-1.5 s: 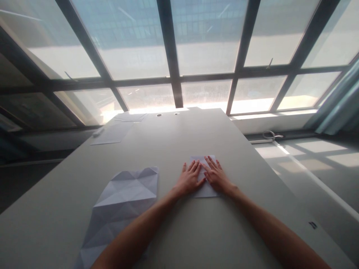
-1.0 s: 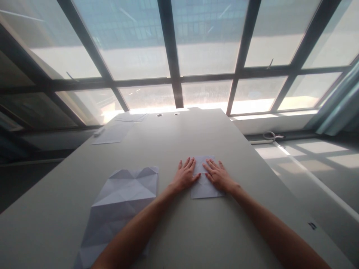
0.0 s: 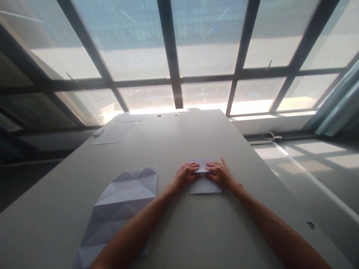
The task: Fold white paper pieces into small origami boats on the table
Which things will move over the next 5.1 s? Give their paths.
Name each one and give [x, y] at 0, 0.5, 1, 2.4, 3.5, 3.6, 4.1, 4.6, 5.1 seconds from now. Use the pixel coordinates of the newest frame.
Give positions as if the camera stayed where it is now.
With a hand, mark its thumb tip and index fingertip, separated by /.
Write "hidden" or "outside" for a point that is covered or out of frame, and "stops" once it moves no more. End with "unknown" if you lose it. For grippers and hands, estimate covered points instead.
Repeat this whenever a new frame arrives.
left hand: [200, 175]/[202, 168] [194, 163]/[195, 163] [200, 173]/[203, 165] [204, 177]/[203, 165] [203, 177]/[199, 164] [203, 177]/[201, 165] [204, 176]/[203, 164] [203, 177]/[200, 164] [203, 177]/[203, 166]
right hand: [207, 175]/[204, 170] [212, 163]/[212, 162] [211, 167]/[212, 156] unknown

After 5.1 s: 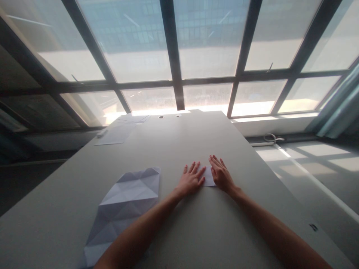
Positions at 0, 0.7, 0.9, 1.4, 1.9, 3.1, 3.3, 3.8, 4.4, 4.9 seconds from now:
left hand: [205, 178]/[205, 167] [205, 177]/[198, 164] [204, 177]/[198, 163] [205, 177]/[205, 166] [204, 177]/[200, 165] [205, 178]/[206, 165] unknown
right hand: [213, 168]/[209, 158] [212, 171]/[216, 160] [217, 168]/[221, 158] [207, 175]/[205, 165] [210, 172]/[214, 162] [206, 177]/[203, 165] [206, 176]/[203, 165] [213, 171]/[215, 161] [205, 176]/[202, 165] [205, 175]/[204, 165]

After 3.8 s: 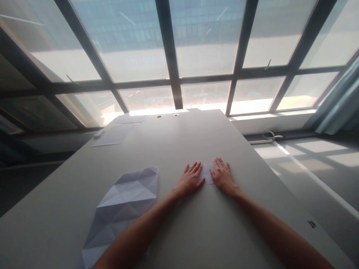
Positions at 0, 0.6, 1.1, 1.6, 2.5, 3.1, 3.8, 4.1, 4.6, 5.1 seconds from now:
right hand: [211, 170]/[214, 160] [204, 175]/[201, 164] [204, 174]/[203, 164] [210, 172]/[209, 162] [206, 177]/[203, 165] [213, 170]/[214, 160] [205, 175]/[203, 164] [205, 175]/[202, 164] [214, 169]/[216, 159] [205, 175]/[202, 164]

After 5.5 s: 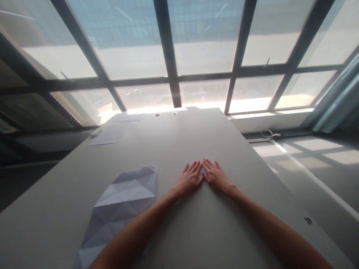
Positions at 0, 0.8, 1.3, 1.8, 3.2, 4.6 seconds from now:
left hand: [204, 177]/[203, 163] [204, 179]/[205, 166] [204, 176]/[204, 165] [204, 186]/[209, 170] [199, 168]/[202, 170] [199, 173]/[201, 171]
right hand: [203, 173]/[201, 163] [210, 166]/[207, 157] [205, 172]/[202, 163] [212, 166]/[206, 162] [206, 175]/[203, 169] [206, 173]/[200, 172]

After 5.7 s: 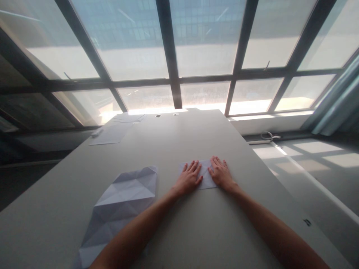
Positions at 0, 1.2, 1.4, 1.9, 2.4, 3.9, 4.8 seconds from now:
right hand: [209, 168]/[210, 158] [203, 174]/[201, 163] stops

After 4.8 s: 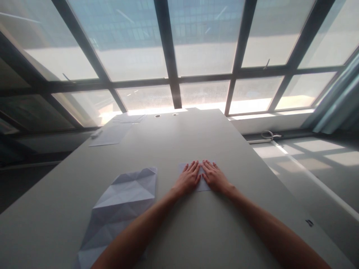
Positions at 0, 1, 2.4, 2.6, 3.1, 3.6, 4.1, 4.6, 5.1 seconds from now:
right hand: [203, 174]/[201, 163] [213, 164]/[209, 155] [206, 171]/[201, 161] [200, 175]/[199, 164] [206, 171]/[205, 162] [204, 175]/[199, 164] [214, 165]/[216, 158] [207, 170]/[206, 161] [207, 172]/[201, 169]

